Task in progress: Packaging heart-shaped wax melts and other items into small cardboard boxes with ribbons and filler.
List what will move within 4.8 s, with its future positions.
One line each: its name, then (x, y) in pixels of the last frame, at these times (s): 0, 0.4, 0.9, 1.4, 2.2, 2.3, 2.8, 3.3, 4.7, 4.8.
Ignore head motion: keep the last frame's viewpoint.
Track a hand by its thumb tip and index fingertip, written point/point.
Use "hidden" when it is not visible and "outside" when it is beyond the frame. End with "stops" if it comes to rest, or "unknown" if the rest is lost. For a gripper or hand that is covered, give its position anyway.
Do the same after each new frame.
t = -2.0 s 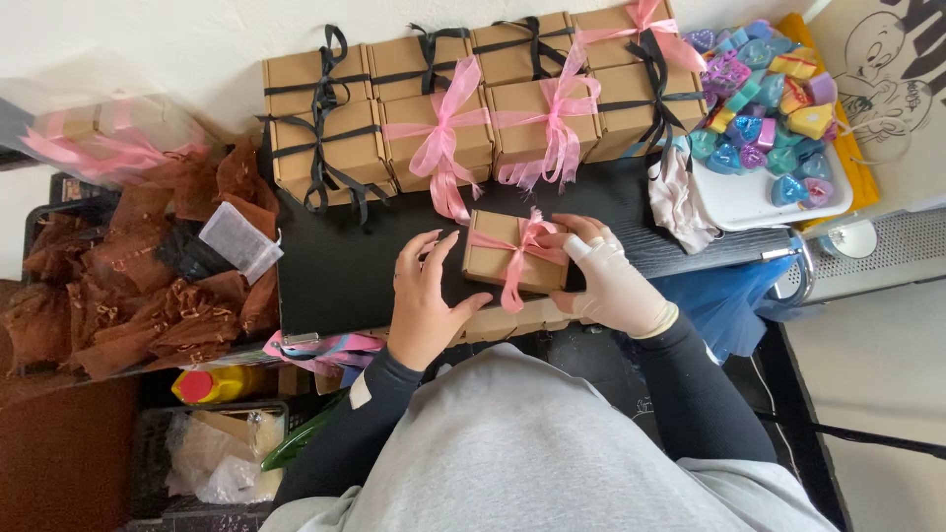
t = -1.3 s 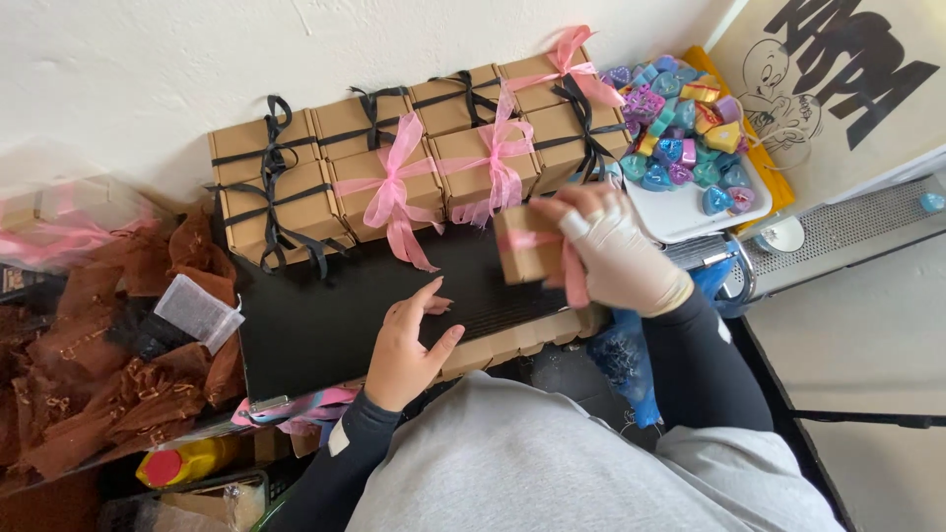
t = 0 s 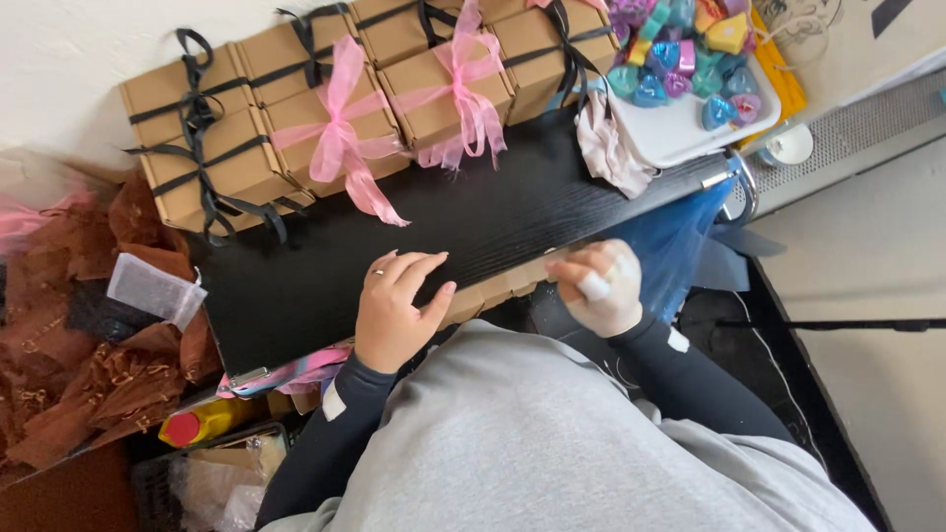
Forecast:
open cardboard box with hinged lid: hidden hidden (572, 271) (573, 281) (582, 278) (589, 284) (623, 349) (519, 309) (399, 232) (399, 232)
blue plastic bag: (668, 251) (668, 251) (668, 251) (668, 251) (668, 251) (668, 251) (668, 251) (668, 251) (642, 279) (642, 278)
left hand: (450, 284)/(442, 257) (460, 287)/(452, 262) (461, 290)/(457, 269) (464, 293)/(461, 270) (462, 295)/(460, 272) (464, 296)/(461, 273) (510, 306)/(508, 286) (524, 381)/(509, 319) (561, 353)/(566, 341) (564, 351)/(565, 333)
right hand: (565, 268)/(554, 269) (542, 269)/(554, 260) (535, 275)/(546, 279) (547, 284)/(581, 286) (567, 280)/(611, 253) (574, 290)/(619, 255) (663, 373)/(637, 310) (573, 299)/(564, 238) (589, 289)/(575, 291) (585, 286)/(573, 291)

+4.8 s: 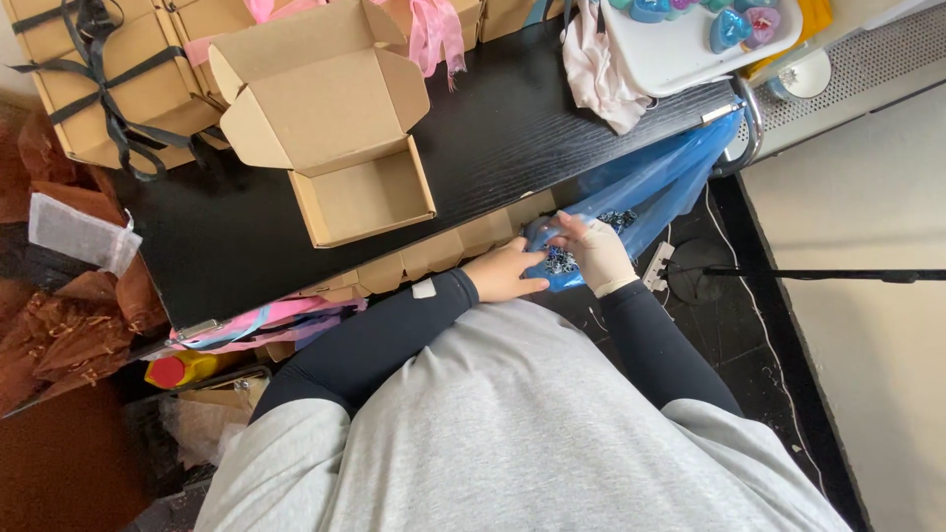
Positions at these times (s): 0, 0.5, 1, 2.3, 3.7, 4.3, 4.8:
blue plastic bag: (633, 204) (620, 207) (624, 192) (611, 197) (622, 190) (609, 195) (613, 192)
bunch of shredded paper filler: hidden hidden (573, 227) (634, 212) (593, 208) (642, 191) (612, 218)
left hand: (546, 287)/(549, 267) (544, 280)/(548, 253) (534, 255)/(538, 224) (543, 271)/(543, 215) (529, 244)/(530, 238) (538, 242)/(526, 250) (532, 242)/(521, 249)
right hand: (571, 215)/(559, 220) (549, 273)/(541, 251) (566, 243)/(569, 226) (663, 197)/(634, 203) (617, 171)/(602, 202) (668, 161)/(649, 178) (606, 222)/(598, 207)

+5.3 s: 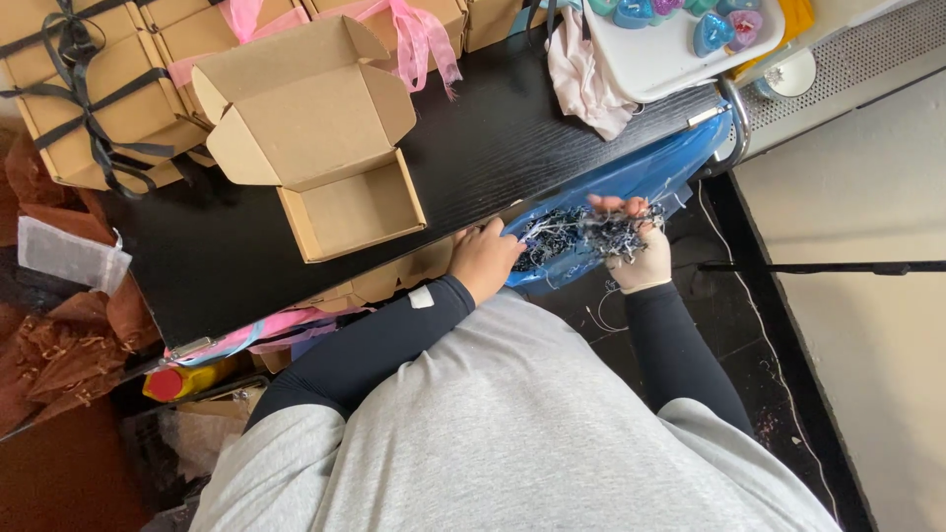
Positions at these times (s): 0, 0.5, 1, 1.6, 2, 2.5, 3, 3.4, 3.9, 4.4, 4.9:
blue plastic bag: (609, 195) (604, 204) (617, 201) (617, 194) (651, 173) (602, 218) stops
bunch of shredded paper filler: (621, 233) (687, 198) (582, 240) (616, 245) (595, 241) (484, 273) (463, 245) (400, 245) (392, 263) (401, 248) (362, 209)
left hand: (522, 248)/(511, 256) (509, 250)/(506, 258) (515, 251)/(523, 217) (517, 264)/(534, 252) (535, 247)/(555, 238) (466, 213)/(501, 211) (458, 244)/(476, 198) (393, 308)/(396, 270) (309, 219)/(368, 159) (358, 222)/(402, 200) (377, 224)/(349, 160)
right hand: (636, 206)/(631, 212) (739, 152)/(720, 171) (577, 199)/(566, 222) (610, 211)/(599, 224) (618, 189)/(599, 211) (476, 275)/(454, 218) (442, 337)/(405, 272) (404, 337)/(373, 291) (379, 306)/(346, 262) (373, 261)/(346, 214) (426, 241)/(416, 218)

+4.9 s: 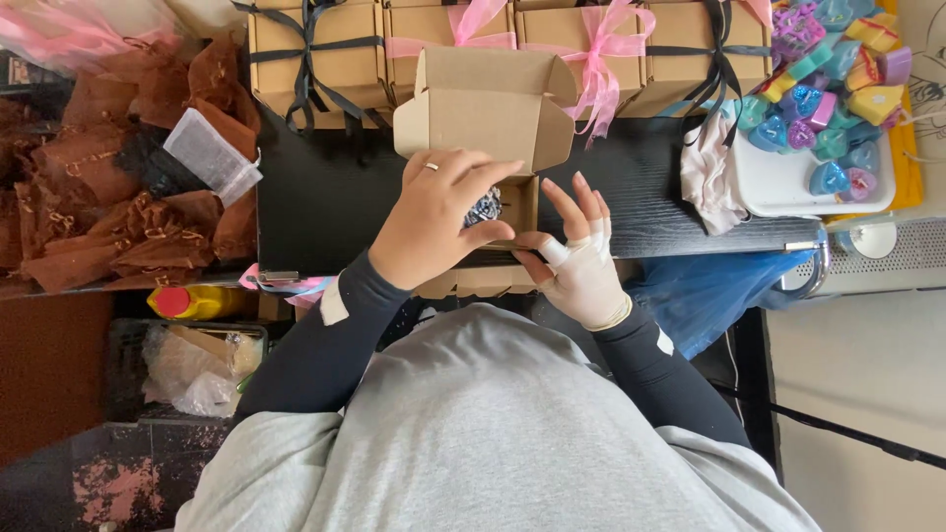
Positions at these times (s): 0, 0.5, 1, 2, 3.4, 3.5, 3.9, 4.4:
open cardboard box with hinged lid: (482, 171) (483, 175) (483, 180) (492, 194) (501, 180) stops
bunch of shredded paper filler: (483, 208) (484, 205) (493, 215) (506, 221) stops
pale pink wiping cloth: (712, 174) (712, 174) (712, 174) (721, 156) (791, 123) (795, 131) (783, 186) (802, 76)
left hand: (516, 230)/(510, 164) (485, 277)/(457, 224) (483, 280)/(462, 227) (471, 271)/(456, 250) (472, 251)/(468, 212) (471, 248)/(469, 211) (484, 260)/(485, 220) (482, 262)/(483, 232)
right hand: (520, 257)/(524, 234) (484, 262)/(486, 212) (512, 279)/(520, 220) (684, 202)/(706, 186) (824, 93)/(820, 11) (810, 108)/(804, 35) (797, 162)/(789, 114) (854, 34)/(860, 4)

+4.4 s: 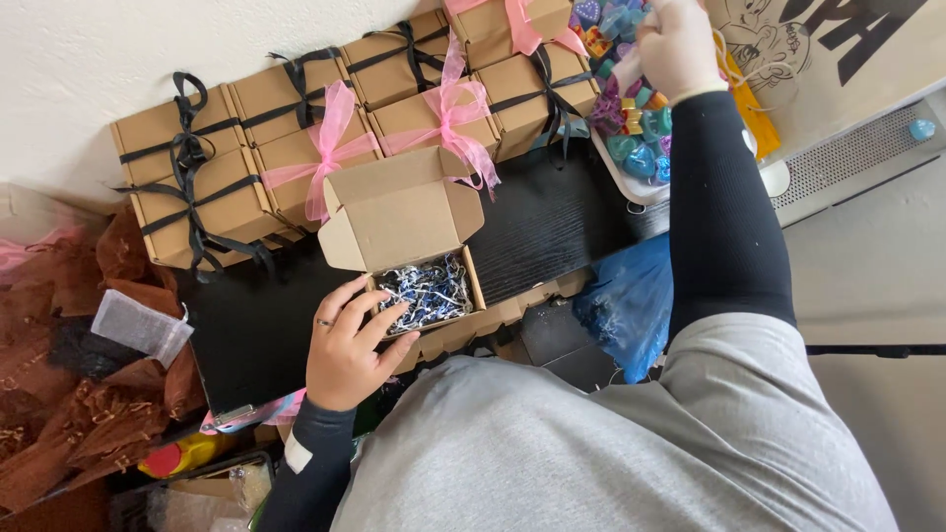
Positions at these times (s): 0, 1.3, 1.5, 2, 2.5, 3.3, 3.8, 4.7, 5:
pale pink wiping cloth: (627, 71) (649, 152) (626, 181) (525, 306) (485, 316) (439, 308) (451, 314) (482, 383) (497, 338)
light blue heart wax melt: hidden hidden (663, 82) (502, 310) (454, 325) (454, 321) (418, 315) (470, 354) (428, 349)
left hand: (413, 331)/(402, 306) (412, 329)/(402, 306) (414, 328)/(397, 299) (451, 342)/(443, 299) (443, 347)/(444, 307) (447, 340)/(425, 278) (437, 334)/(405, 282) (478, 382)/(472, 325) (460, 377)/(432, 321)
right hand: (645, 29)/(638, 7) (641, 113)/(642, 77) (646, 104)/(672, 80) (484, 339)/(511, 283) (481, 365)/(474, 287) (463, 335)/(455, 313) (483, 329)/(465, 308) (494, 355)/(463, 348) (496, 340)/(504, 344)

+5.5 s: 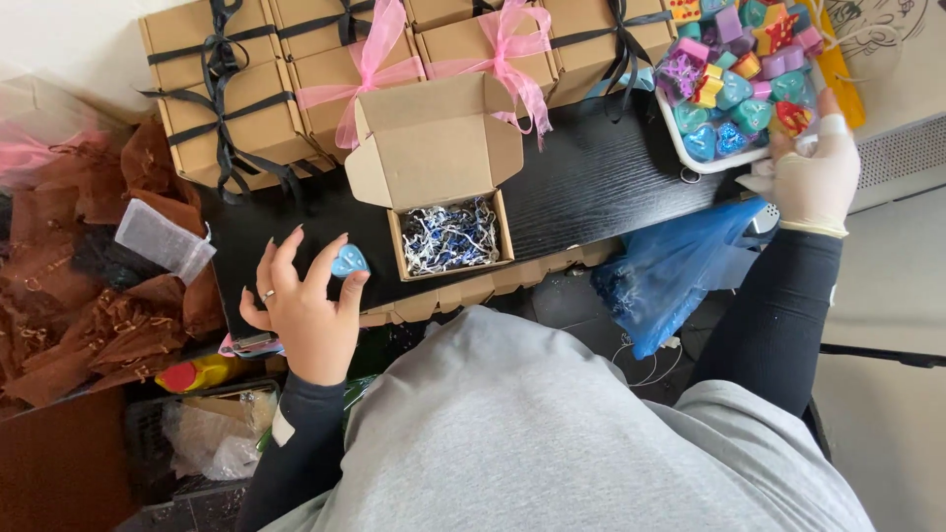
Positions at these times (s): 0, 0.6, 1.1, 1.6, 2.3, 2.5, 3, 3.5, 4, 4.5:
pale pink wiping cloth: (760, 177) (676, 201) (523, 315) (512, 229) (467, 284) (467, 276) (456, 283) (481, 261) (490, 309) (532, 267)
red and yellow wax melt: (792, 118) (692, 147) (464, 312) (470, 330) (442, 315) (440, 305) (404, 271) (410, 283) (452, 305) (311, 300)
left hand: (370, 268)/(344, 241) (373, 265)/(337, 231) (453, 329)/(458, 267) (460, 326)/(461, 263) (453, 321)/(455, 265) (458, 314)/(464, 301) (428, 276)/(405, 238) (451, 295)/(415, 252) (477, 333)/(466, 281) (332, 307)/(322, 270)
right hand: (778, 144)/(827, 93) (663, 178)/(726, 126) (467, 344)/(474, 290) (521, 243)/(523, 188) (482, 300)/(469, 276) (496, 277)/(481, 273) (477, 285)/(450, 263) (496, 274)/(480, 217) (501, 300)/(451, 272) (544, 252)/(518, 217)

